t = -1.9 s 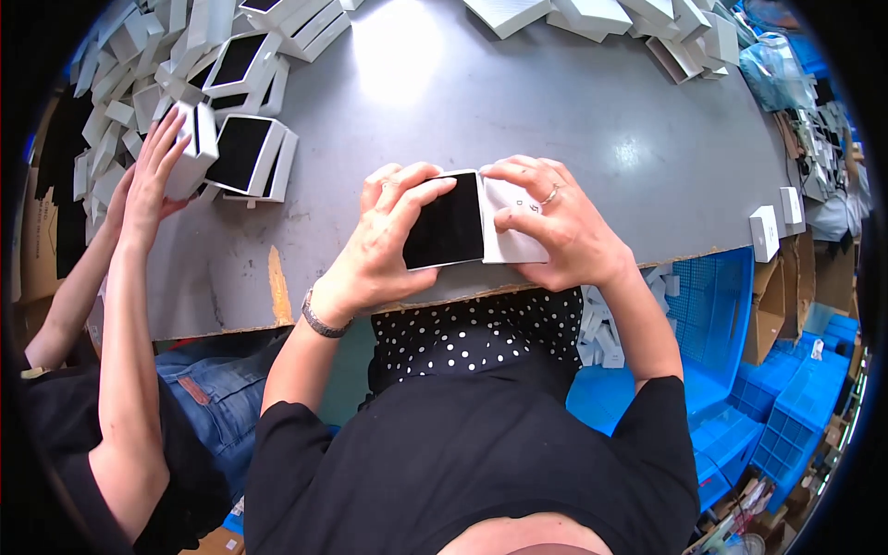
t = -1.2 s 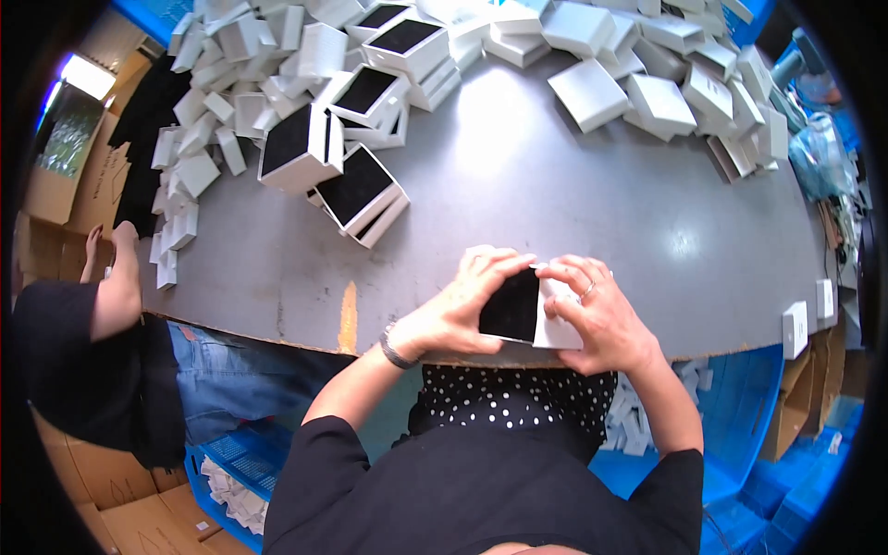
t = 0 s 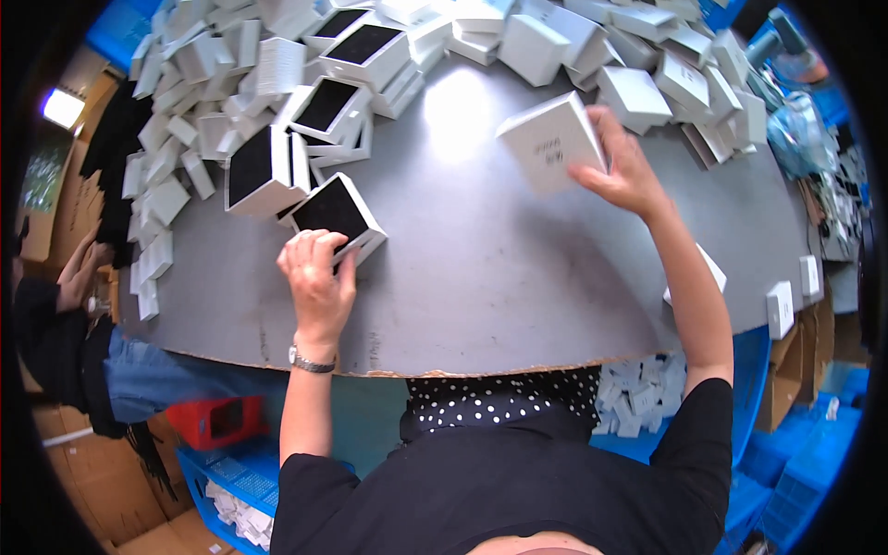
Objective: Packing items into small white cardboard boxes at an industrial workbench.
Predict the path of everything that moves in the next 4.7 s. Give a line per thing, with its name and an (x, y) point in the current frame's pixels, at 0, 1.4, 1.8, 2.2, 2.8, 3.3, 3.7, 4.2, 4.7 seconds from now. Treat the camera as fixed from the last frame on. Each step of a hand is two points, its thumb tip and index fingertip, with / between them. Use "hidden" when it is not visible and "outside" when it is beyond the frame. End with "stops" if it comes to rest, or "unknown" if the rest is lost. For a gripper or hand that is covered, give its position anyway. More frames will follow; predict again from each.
white tray with black insert: (336, 218) (484, 306) (478, 287) (488, 290) (484, 292) hidden hidden hidden hidden
white printed box sleeve: (552, 142) (547, 306) (550, 295) (556, 298) (548, 296) (634, 232) hidden hidden hidden
white tray with black insert: (354, 235) (354, 235) (354, 235) (354, 235) (354, 235) (354, 235) (419, 229) (471, 260) (489, 251)
white printed box sleeve: (634, 97) (634, 97) (634, 97) (634, 97) (634, 97) (634, 97) (634, 97) (599, 218) (560, 258)
left hand: (353, 249)/(344, 237) (488, 341)/(480, 296) (480, 324)/(454, 269) (483, 324)/(472, 252) (486, 326)/(476, 252) (496, 273)/(486, 204) (425, 270)/(419, 229) (464, 306)/(475, 228) (484, 288)/(481, 211)
right hand: (575, 172)/(572, 133) (557, 332)/(535, 266) (556, 326)/(540, 258) (556, 323)/(536, 261) (552, 317)/(534, 260) (611, 274)/(625, 214) (658, 171)/(671, 126) (618, 217)/(631, 184) (558, 296)/(553, 223)

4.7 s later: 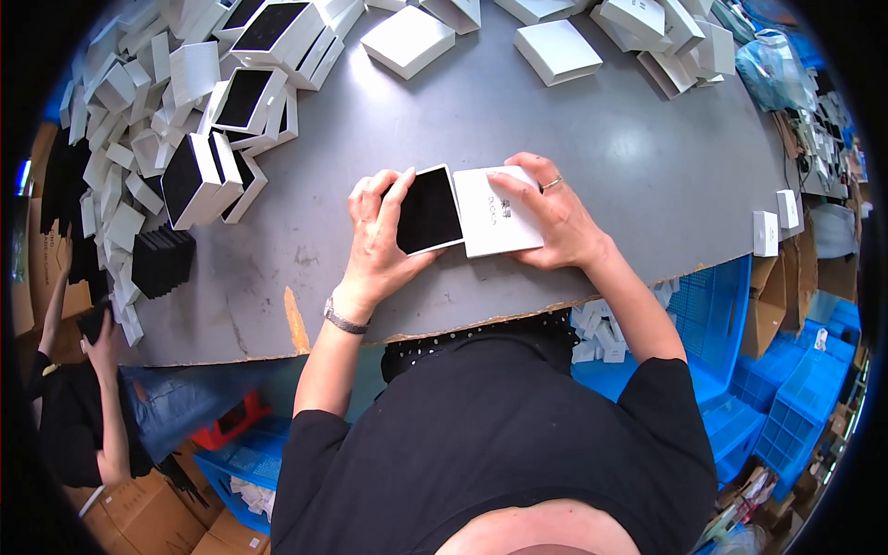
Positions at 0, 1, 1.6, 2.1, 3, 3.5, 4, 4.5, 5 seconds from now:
white printed box sleeve: (498, 210) (474, 212) (705, 271) stops
white tray with black insert: (189, 180) (189, 180) (207, 163) (399, 201) (439, 230) hidden hidden hidden hidden
white printed box sleeve: (558, 53) (558, 53) (550, 56) (477, 158) (506, 220) (456, 236) (671, 246) stops
white tray with black insert: (223, 175) (223, 175) (223, 175) (223, 175) (223, 175) (223, 175) (198, 171) (393, 236) (423, 221)
white printed box sleeve: (408, 42) (408, 42) (408, 42) (408, 42) (408, 42) (408, 42) (408, 42) (502, 175) (529, 206)
left hand: (432, 244)/(413, 171) (489, 234)/(433, 140) (238, 165)/(188, 144) (422, 244)/(377, 173) (435, 266)/(418, 188) (456, 244)/(415, 166) (241, 171)/(195, 161) (390, 278)/(384, 251) (450, 296)/(405, 247)
right hand: (510, 242)/(491, 171) (495, 249)/(464, 184) (540, 101)/(558, 44) (518, 202)/(480, 131) (505, 252)/(492, 168) (472, 266)/(442, 188) (474, 134)/(479, 69) (519, 216)/(517, 199) (526, 248)/(524, 187)

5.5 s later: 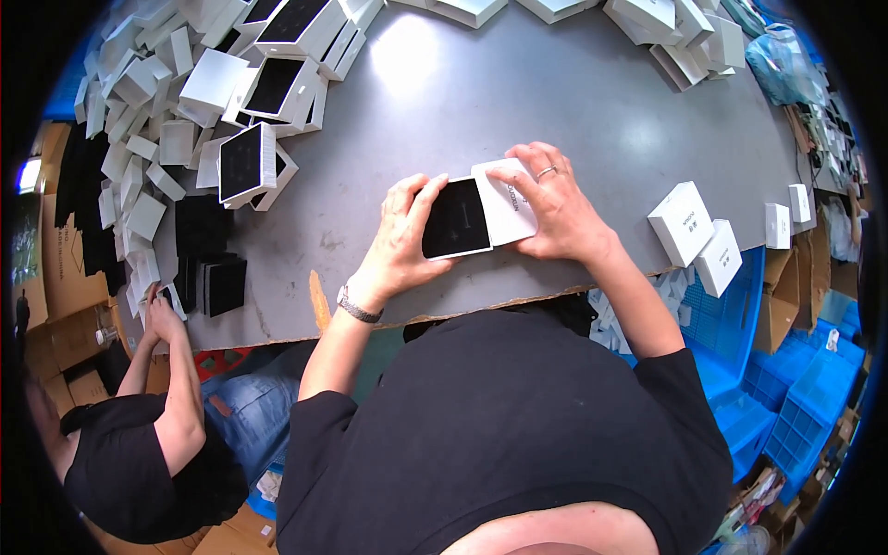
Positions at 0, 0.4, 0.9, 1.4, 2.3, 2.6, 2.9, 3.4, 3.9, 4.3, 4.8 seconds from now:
white printed box sleeve: (506, 201) (462, 212) (640, 202) stops
white tray with black insert: (247, 164) (247, 164) (237, 165) (264, 178) (396, 212) (374, 187) (412, 195) (407, 196) (409, 214) hidden hidden
white printed box sleeve: (469, 10) (469, 10) (469, 10) (475, 90) (482, 229) (496, 219) (490, 182) (484, 179) (475, 197) (552, 172) (658, 219)
white tray with black insert: hidden hidden hidden (239, 164) (239, 164) (239, 164) (239, 164) (239, 164) (239, 164) (239, 164) (265, 184)
white printed box sleeve: outside outside outside outside outside outside outside outside outside outside (518, 8)
left hand: (451, 255)/(446, 177) (475, 245)/(415, 151) (287, 172)/(239, 156) (315, 181)/(265, 171) (417, 241)/(392, 176) (413, 216)/(353, 167) (423, 233)/(385, 166) (419, 235)/(386, 165) (439, 225)/(386, 153) (342, 174)/(291, 148) (307, 200)/(247, 181)
right hand: (512, 234)/(493, 166) (477, 239)/(449, 179) (570, 120)/(580, 85) (486, 141)/(488, 97) (508, 252)/(491, 216) (517, 252)/(504, 215) (501, 216)/(498, 174) (501, 215)/(488, 176) (495, 232)/(472, 189) (551, 212)/(546, 157) (509, 57)/(522, 9)

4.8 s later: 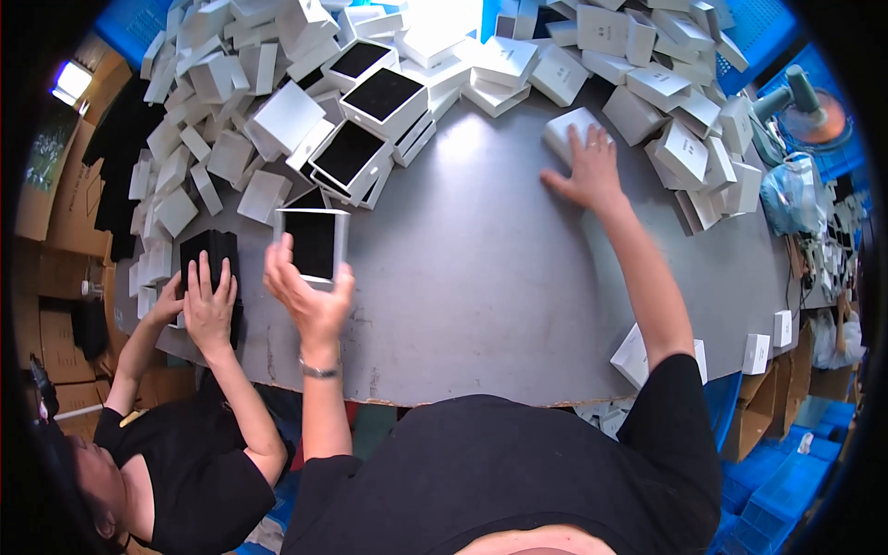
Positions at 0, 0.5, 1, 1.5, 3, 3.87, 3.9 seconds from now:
white tray with black insert: (311, 246) (426, 291) (453, 299) (438, 287) (460, 335) hidden hidden
white printed box sleeve: (572, 135) (520, 239) (526, 274) (497, 309) (514, 336) (589, 281) (621, 289)
left hand: (344, 270)/(293, 235) (423, 329)/(391, 258) (439, 334)/(428, 262) (431, 321)/(408, 254) (439, 361)/(460, 299) (475, 274)/(454, 220) (451, 250)/(433, 202)
right hand: (550, 177)/(572, 132) (527, 278)/(529, 203) (561, 310)/(545, 254) (507, 337)/(493, 287) (518, 356)/(497, 317) (543, 316)/(553, 267) (579, 317)/(596, 272)

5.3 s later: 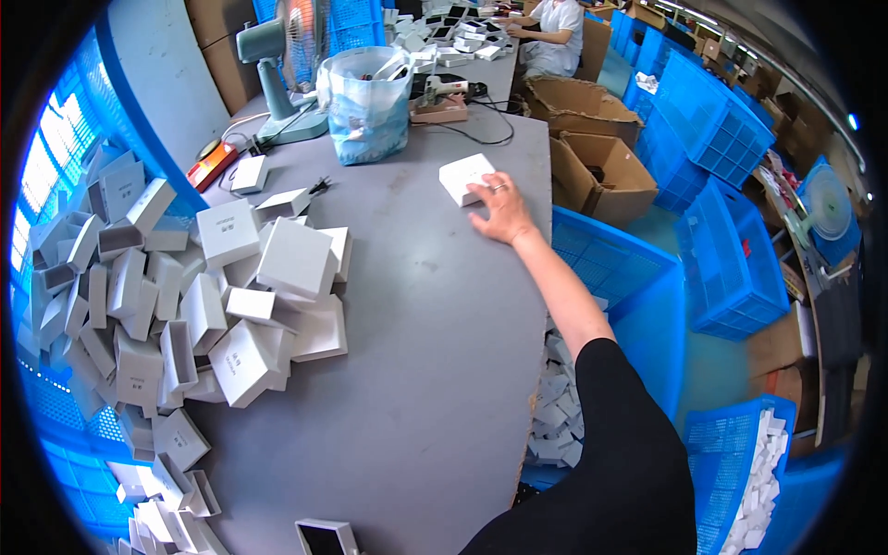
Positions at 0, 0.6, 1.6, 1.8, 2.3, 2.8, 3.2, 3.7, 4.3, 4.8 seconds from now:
white tray with black insert: (326, 540) (338, 519) (338, 516) (331, 505) (410, 437) (429, 509) (472, 537) (443, 524) (434, 520) (374, 548)
white printed box sleeve: (297, 258) (297, 258) (297, 258) (297, 258) (297, 258) (297, 258) (297, 258) (294, 248) (334, 428) (388, 496)
left hand: (362, 552)/outside (370, 528)/(328, 529) (374, 526)/(328, 526) (363, 513)/(322, 511) (432, 469)/(385, 449) (447, 543)/(405, 517) outside/(446, 539) outside/(416, 533) (451, 554)/(407, 534) outside
right hand: (476, 214)/(473, 182) (478, 218)/(481, 206) (482, 218)/(483, 208) (483, 222)/(486, 212) (471, 279)/(471, 266) (429, 349)/(427, 341) (408, 535)/(412, 530) (303, 272)/(286, 211) (376, 413)/(325, 416) (426, 492)/(380, 475)

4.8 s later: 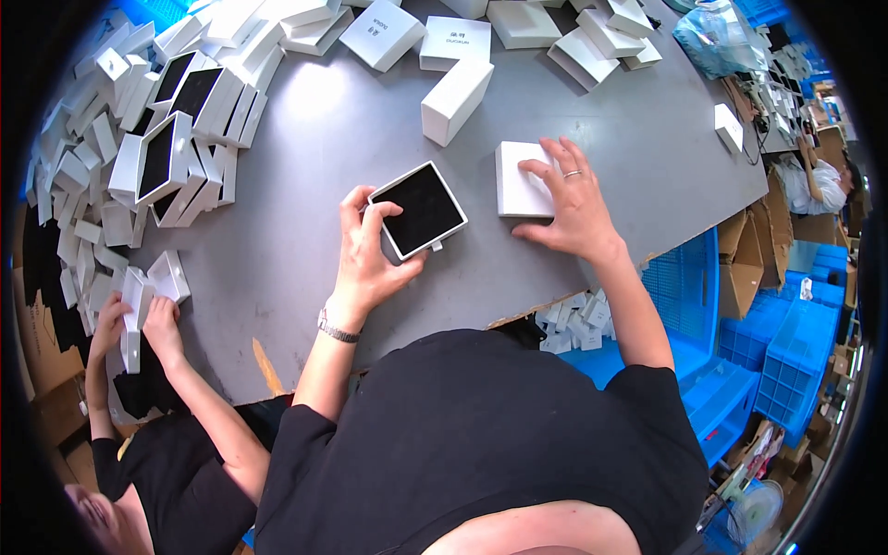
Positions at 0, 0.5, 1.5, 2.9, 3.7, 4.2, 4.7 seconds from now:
white tray with black insert: (418, 211) (455, 209) (418, 234) hidden hidden hidden hidden
white printed box sleeve: (527, 179) (555, 202) (501, 263) (443, 261) hidden hidden hidden
white tray with black insert: (164, 158) (164, 158) (164, 158) (164, 158) (353, 256) (363, 254) (399, 262)
white printed box sleeve: (457, 100) (457, 100) (457, 100) (457, 100) (469, 186) (466, 229) (450, 243)
left hand: (415, 251)/(398, 209) (416, 263)/(399, 207) (421, 274)/(380, 199) (457, 268)/(398, 182) (336, 289)/(357, 228) (386, 285)/(370, 243) (389, 295)/(402, 249)
right hand: (524, 217)/(529, 163) (582, 191)/(591, 171) (489, 308)/(492, 212) (442, 290)/(434, 222) (488, 227)/(487, 176) (468, 264)/(448, 205) (466, 267)/(425, 231)

